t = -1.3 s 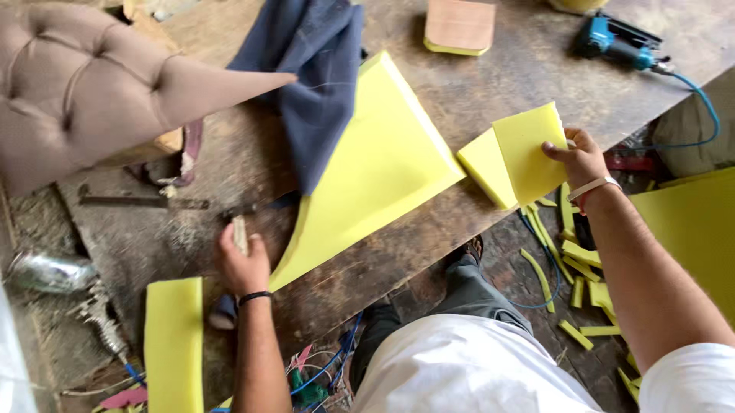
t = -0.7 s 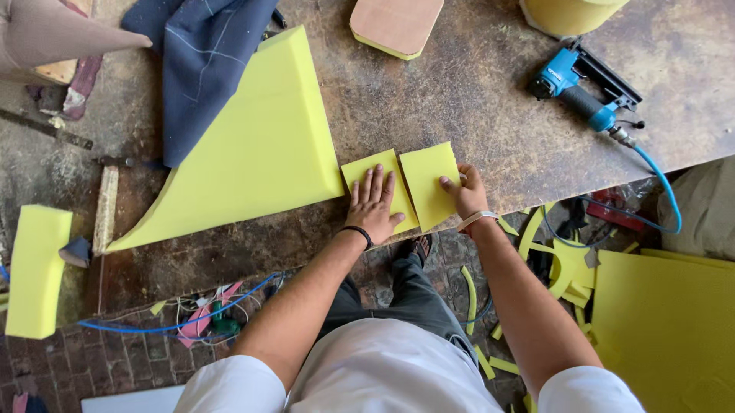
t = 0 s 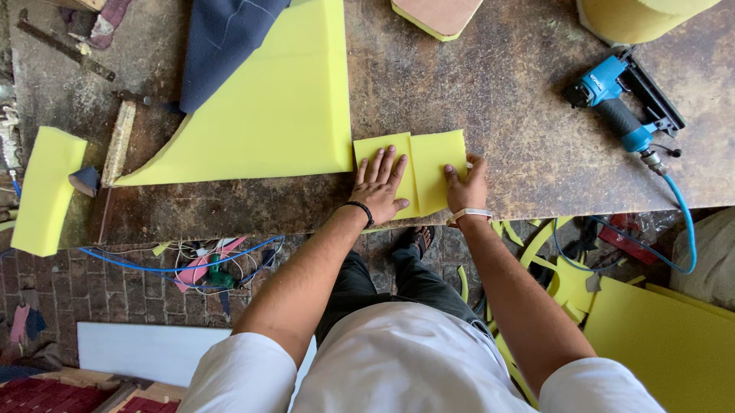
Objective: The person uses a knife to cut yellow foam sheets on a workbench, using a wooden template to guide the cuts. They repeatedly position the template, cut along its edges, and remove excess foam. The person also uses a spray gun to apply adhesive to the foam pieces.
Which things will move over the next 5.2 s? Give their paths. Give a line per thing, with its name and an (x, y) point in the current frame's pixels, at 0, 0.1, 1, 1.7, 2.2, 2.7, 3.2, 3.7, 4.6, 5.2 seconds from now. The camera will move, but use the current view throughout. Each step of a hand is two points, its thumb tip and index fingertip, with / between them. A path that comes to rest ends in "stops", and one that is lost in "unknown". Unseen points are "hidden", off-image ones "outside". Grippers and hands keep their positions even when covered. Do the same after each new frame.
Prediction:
yellow foam square: (440, 170) (440, 170) (437, 174) (436, 174) (434, 171) (432, 169) (432, 148) (470, 160) (472, 169) (472, 169)
thick yellow foam piece: (385, 174) (385, 176) (383, 175) (384, 179) (381, 174) (379, 172) (368, 162) (390, 196) (375, 162) (375, 162)
printed plywood template: hidden hidden hidden hidden hidden hidden hidden (407, 153) (422, 164) (422, 164)
left hand: (405, 200)/(403, 155) (405, 200)/(404, 155) (404, 214)/(406, 163) (406, 216)/(406, 165) (404, 210)/(403, 158) (398, 226)/(395, 162) (363, 173)/(352, 158) (364, 178)/(376, 157) (218, 178)/(215, 170) (140, 68)/(119, 80)
right hand: (448, 166)/(467, 157) (447, 166)/(470, 155) (429, 179)/(436, 150) (405, 177)/(418, 139) (398, 200)/(419, 156) (435, 178)/(461, 144) (443, 153)/(450, 126) (508, 156)/(495, 152) (284, 143)/(278, 141) (223, 124)/(226, 123)

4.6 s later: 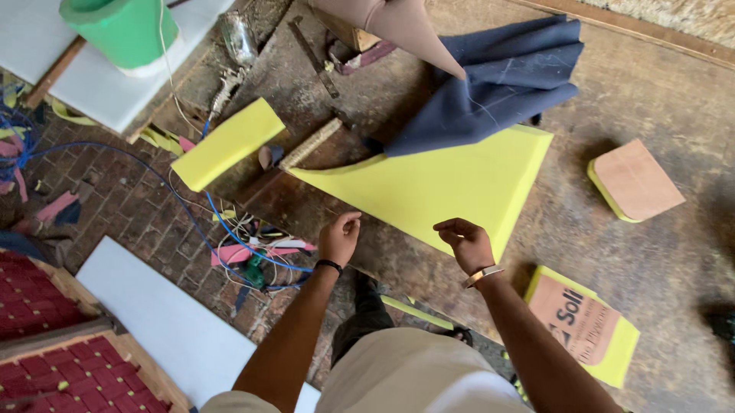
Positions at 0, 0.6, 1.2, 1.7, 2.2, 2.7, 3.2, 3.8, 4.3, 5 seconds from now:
yellow foam square: (614, 350) (614, 350) (614, 350) (614, 350) (611, 359) (597, 354) (595, 354) (552, 349) hidden hidden
thick yellow foam piece: (546, 287) (546, 287) (546, 287) (546, 287) (568, 299) (555, 291) (549, 289) (513, 286) (502, 283) (497, 280)
printed plywood template: (573, 320) (573, 320) (573, 320) (573, 320) (563, 326) (548, 319) (547, 316) (537, 306) (526, 305) (523, 305)
long metal knife blade: (314, 59) (317, 69) (352, 96) (605, 271) (631, 349) (601, 327) (584, 345) (630, 359) (565, 308) (546, 361)
left hand: (358, 222)/(358, 213) (348, 109)/(325, 108) (379, 157)/(377, 153) (529, 327)/(526, 315) (555, 344)/(582, 320) (542, 329)/(565, 314) (532, 337)/(565, 311) (498, 329)/(546, 323) (507, 330)/(527, 280) (505, 327)/(524, 277)
right hand: (442, 233)/(436, 228) (406, 194)/(404, 192) (429, 214)/(427, 215) (550, 327)/(544, 328) (578, 396)/(599, 381) (554, 368)/(570, 349) (538, 389)/(555, 370) (573, 402)/(591, 388) (533, 340)/(550, 317) (510, 407)/(526, 382)

